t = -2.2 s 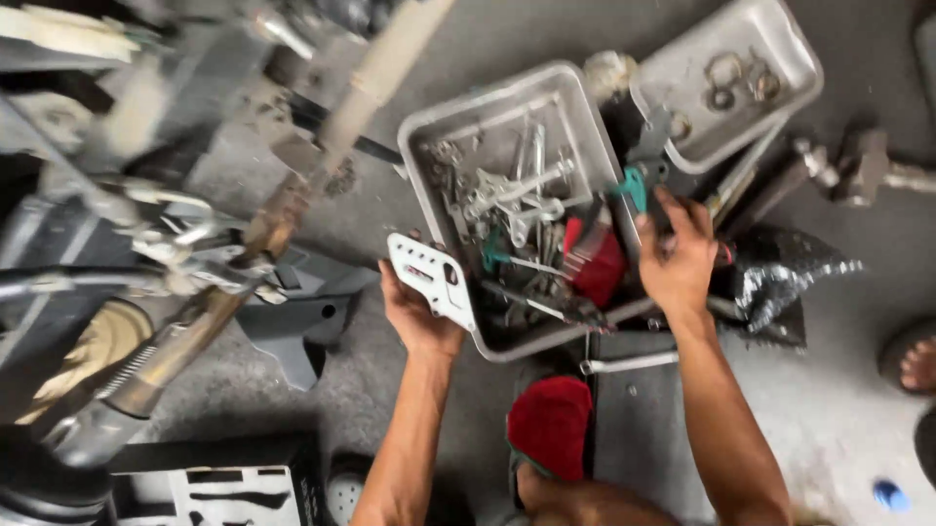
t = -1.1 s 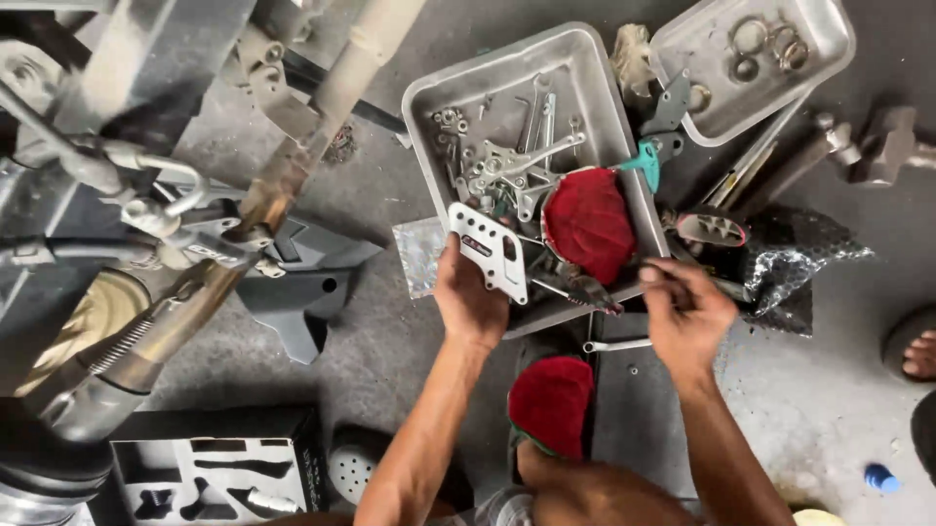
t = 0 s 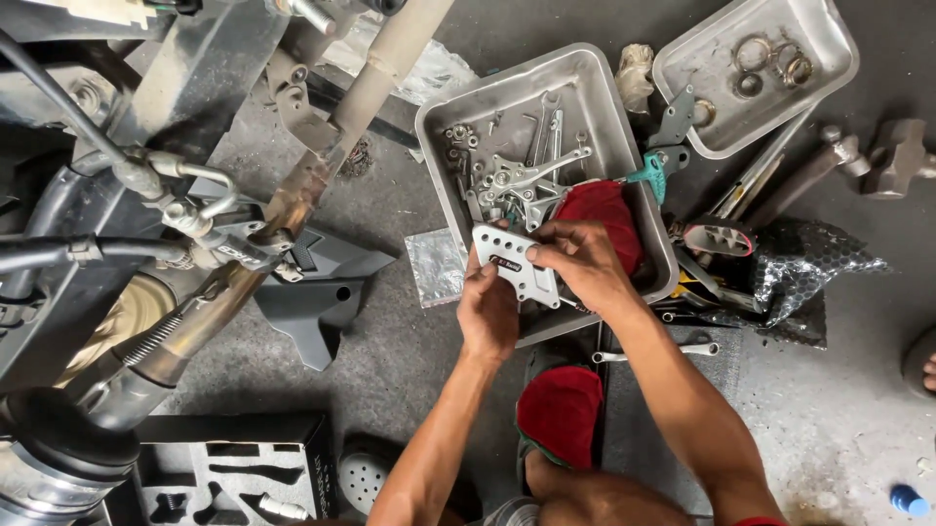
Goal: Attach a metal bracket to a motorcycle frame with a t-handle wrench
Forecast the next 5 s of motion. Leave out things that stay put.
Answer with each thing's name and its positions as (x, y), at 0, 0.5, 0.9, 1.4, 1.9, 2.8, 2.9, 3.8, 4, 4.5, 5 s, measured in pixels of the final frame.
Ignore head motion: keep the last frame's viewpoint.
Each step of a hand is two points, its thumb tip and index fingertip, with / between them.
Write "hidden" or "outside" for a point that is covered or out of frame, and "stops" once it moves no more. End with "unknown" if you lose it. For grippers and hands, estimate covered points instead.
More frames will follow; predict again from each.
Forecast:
silver perforated bracket plate: (515, 264) (521, 259) (520, 259) (515, 254) (511, 250) (515, 259) (516, 259) (489, 266) (481, 258) (446, 249) (529, 281)
red and black cloth pad: (600, 219) (600, 219) (600, 219) (600, 219) (600, 219) (600, 219) (600, 219) (600, 219) (600, 219) (590, 214) (646, 247)
left hand: (491, 260)/(495, 226) (520, 288)/(510, 244) (520, 284)/(514, 251) (520, 273)/(511, 253) (518, 274)/(508, 249) (518, 280)/(518, 255) (519, 269)/(512, 253) (490, 264)/(485, 251) (482, 256)/(475, 244) (445, 250)/(437, 238) (530, 278)/(533, 265)

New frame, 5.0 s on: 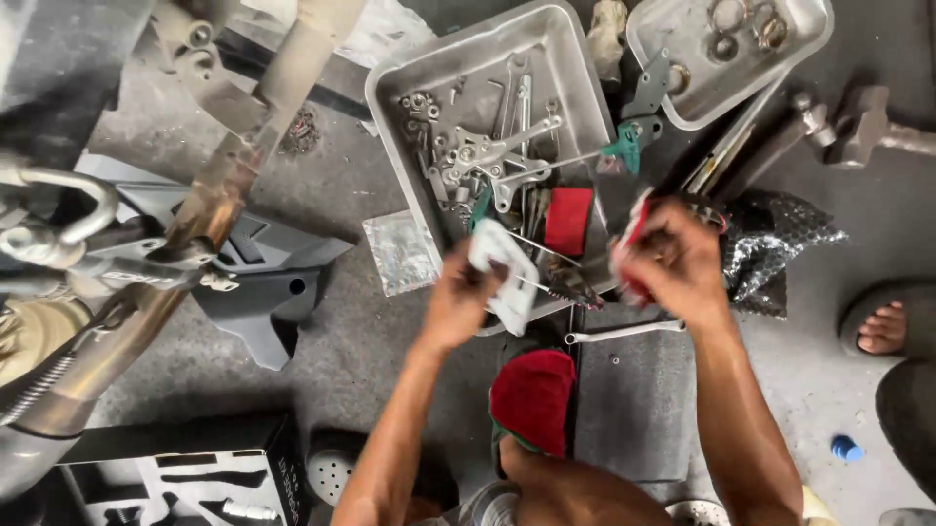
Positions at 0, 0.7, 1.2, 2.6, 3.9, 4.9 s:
silver perforated bracket plate: (503, 273) (454, 246) (429, 258) (430, 247) (421, 241) (439, 256)
red and black cloth pad: (635, 248) (589, 203) (470, 273) stops
left hand: (504, 271)/(507, 256) (453, 238)/(449, 224) (430, 252)/(427, 246) (429, 244)/(425, 240) (422, 236)/(419, 234) (444, 249)/(441, 242)
right hand: (612, 259)/(629, 238) (573, 201)/(574, 187) (475, 130)/(475, 122) (470, 124)/(470, 126) (476, 131)/(467, 130) (540, 189)/(539, 173)

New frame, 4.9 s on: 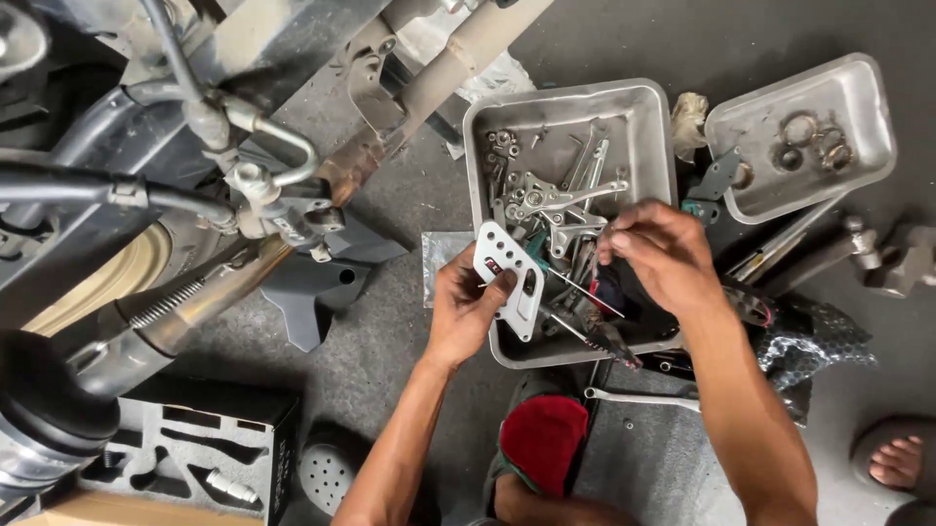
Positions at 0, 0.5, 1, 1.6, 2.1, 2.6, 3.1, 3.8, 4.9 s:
silver perforated bracket plate: (510, 278) (523, 304) (534, 297) (549, 301) (546, 327) (545, 330) (546, 331) (547, 331) (547, 312)
small metal bolt: (603, 241) (581, 289) (566, 280) (571, 285) (573, 303) (565, 311) (564, 312) (565, 312) (610, 282)
left hand: (517, 273)/(515, 265) (526, 299)/(528, 295) (542, 289)/(539, 292) (564, 300)/(561, 295) (560, 324)/(558, 323) (557, 323)/(553, 329) (557, 323)/(555, 332) (558, 321)/(555, 329) (555, 307)/(550, 312)
right hand: (614, 239)/(617, 225) (595, 287)/(584, 271) (573, 279)/(561, 266) (583, 282)/(572, 275) (581, 296)/(574, 301) (581, 302)/(569, 305) (581, 301)/(570, 303) (581, 301)/(570, 303) (632, 275)/(613, 270)

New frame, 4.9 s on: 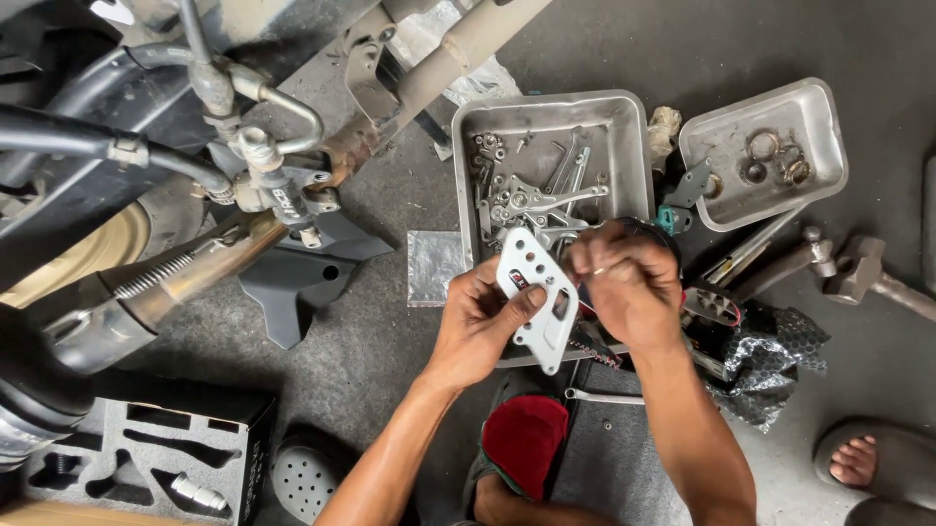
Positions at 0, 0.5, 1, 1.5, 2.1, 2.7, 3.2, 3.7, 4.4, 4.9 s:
silver perforated bracket plate: (538, 297) (523, 273) (523, 266) stops
small metal bolt: (597, 272) (610, 284) (567, 310) (543, 301) hidden hidden hidden hidden hidden hidden
left hand: (545, 291)/(541, 296) (523, 273)/(519, 265) stops
right hand: (617, 265)/(599, 260) (620, 300)/(624, 286) (578, 316)/(576, 311) (548, 307)/(556, 300) stops

